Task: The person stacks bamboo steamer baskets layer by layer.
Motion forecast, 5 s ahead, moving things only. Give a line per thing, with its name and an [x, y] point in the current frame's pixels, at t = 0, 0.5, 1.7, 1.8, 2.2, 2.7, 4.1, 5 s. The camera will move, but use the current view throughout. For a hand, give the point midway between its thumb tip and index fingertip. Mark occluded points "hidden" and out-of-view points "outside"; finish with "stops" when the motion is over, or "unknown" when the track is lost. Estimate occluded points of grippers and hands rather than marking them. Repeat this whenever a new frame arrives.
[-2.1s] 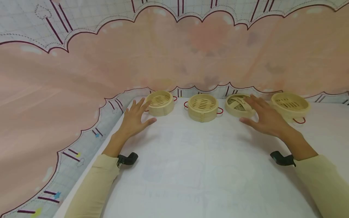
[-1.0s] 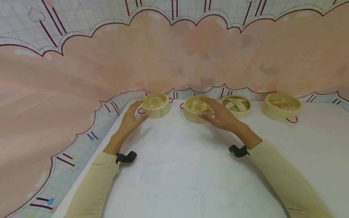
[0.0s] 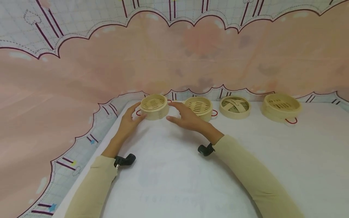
bamboo steamer basket with red handles: [154, 107] [154, 107] [154, 106] [155, 106] [155, 108] [156, 109] [165, 117] [175, 130]
left hand: [140, 109] [140, 109] [145, 110] [145, 111] [145, 111] [144, 112] [148, 122] [157, 132]
right hand: [164, 110] [159, 109] [156, 111] [157, 111] [158, 111] [158, 110] [169, 121] [182, 134]

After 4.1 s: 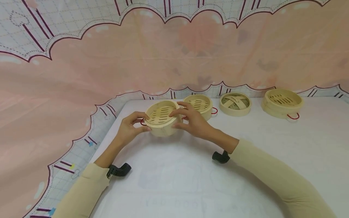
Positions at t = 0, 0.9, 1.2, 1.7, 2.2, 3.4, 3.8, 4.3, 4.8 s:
bamboo steamer basket with red handles: [163, 118] [174, 130] [176, 133] [179, 136] stops
left hand: [146, 124] [155, 134] [158, 136] [160, 139] stops
right hand: [168, 122] [182, 134] [184, 137] [187, 140] [187, 141] [188, 136] [193, 124] [202, 107] [204, 106]

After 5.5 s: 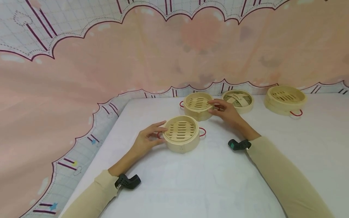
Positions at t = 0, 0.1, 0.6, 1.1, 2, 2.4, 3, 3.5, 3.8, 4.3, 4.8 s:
bamboo steamer basket with red handles: [198, 106] [198, 106] [198, 106] [198, 107] [199, 108] [201, 106] [202, 101] [201, 101] [198, 101] [194, 103] [188, 107]

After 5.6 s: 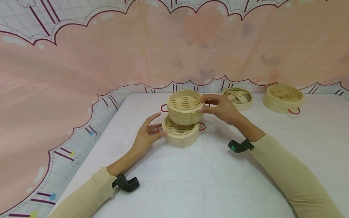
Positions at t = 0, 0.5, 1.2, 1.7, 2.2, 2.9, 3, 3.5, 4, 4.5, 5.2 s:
bamboo steamer basket with red handles: [185, 107] [183, 110] [180, 114] stops
right hand: [196, 107] [194, 109] [192, 113] [191, 113] [191, 114] [191, 115] [191, 115] [192, 111] stops

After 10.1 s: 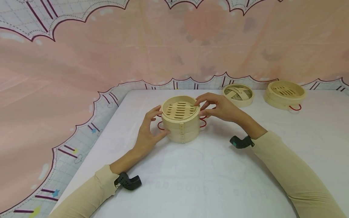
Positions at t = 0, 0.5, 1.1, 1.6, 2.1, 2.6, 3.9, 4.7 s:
right hand: [194, 110] [194, 111] [194, 110] [207, 104] [234, 98] [253, 89] [282, 87] [283, 93]

